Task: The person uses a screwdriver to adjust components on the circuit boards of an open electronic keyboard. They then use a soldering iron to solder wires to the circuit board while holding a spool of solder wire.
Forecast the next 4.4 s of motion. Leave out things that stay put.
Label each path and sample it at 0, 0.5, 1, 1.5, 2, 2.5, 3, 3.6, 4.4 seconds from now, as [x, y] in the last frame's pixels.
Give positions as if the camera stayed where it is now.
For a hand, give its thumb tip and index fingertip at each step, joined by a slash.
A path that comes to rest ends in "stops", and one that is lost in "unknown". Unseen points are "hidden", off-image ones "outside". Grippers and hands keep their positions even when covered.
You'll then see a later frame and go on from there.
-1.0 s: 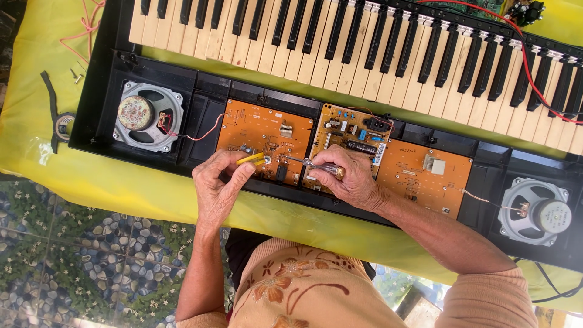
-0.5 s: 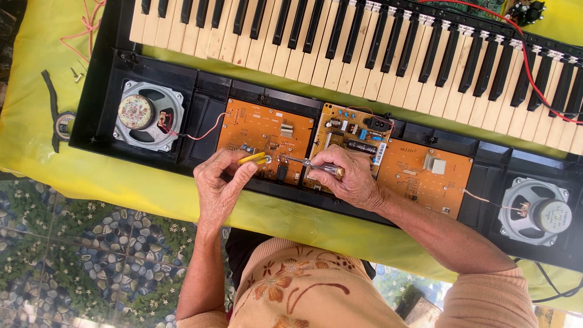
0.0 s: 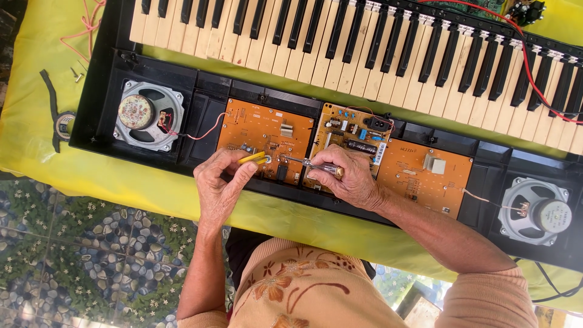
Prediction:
yellow-handled tool: [253, 159] [250, 157] [248, 158] [246, 159] [245, 159] [243, 160] stops
left hand: [257, 160]/[251, 159] [252, 158]/[248, 158] [252, 161]/[245, 160] [251, 162]/[245, 160] [252, 162]/[244, 162] [249, 162]/[243, 161] [249, 163]/[242, 160] [247, 162]/[241, 159] [248, 167]/[240, 165]

